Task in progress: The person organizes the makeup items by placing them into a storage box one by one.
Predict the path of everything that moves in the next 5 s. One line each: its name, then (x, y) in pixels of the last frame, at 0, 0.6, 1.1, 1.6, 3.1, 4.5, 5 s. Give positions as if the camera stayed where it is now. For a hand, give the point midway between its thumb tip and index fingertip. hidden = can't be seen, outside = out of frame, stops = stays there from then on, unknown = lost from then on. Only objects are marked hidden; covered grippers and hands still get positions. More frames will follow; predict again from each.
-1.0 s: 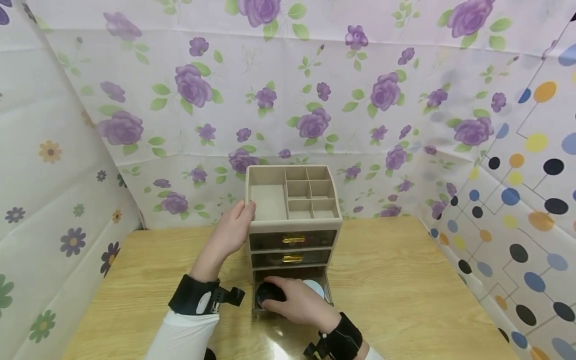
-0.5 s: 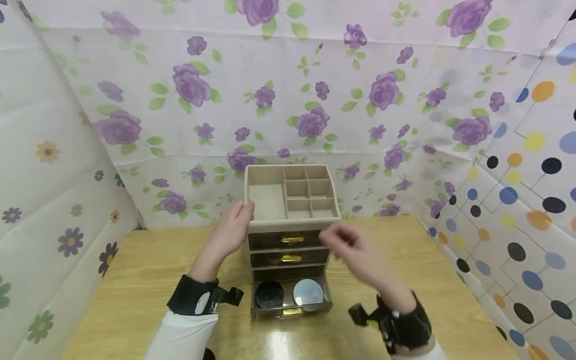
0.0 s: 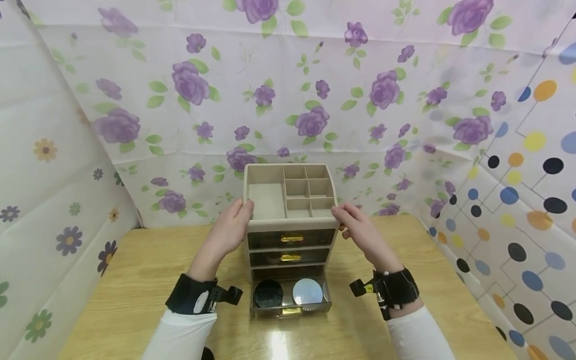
small black cosmetic jar: (206, 355) (206, 355) (206, 355) outside (296, 284) hidden (289, 273)
left hand: (248, 207) (246, 210) (216, 326) (213, 357) (297, 280) (284, 276) (290, 323)

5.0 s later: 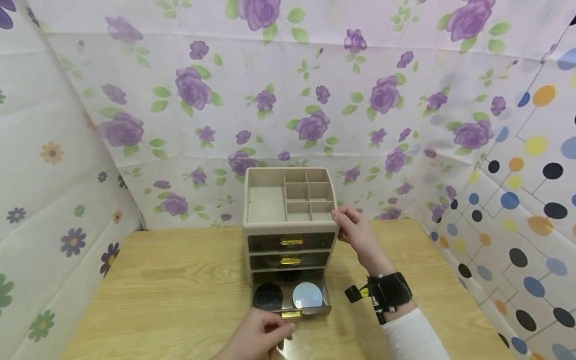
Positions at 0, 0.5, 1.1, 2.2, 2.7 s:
tinted plastic drawer with gold handle: (289, 301) (289, 301) (291, 298) (289, 275) (290, 274)
left hand: (289, 326) (288, 327) (291, 311) (287, 273) (287, 273)

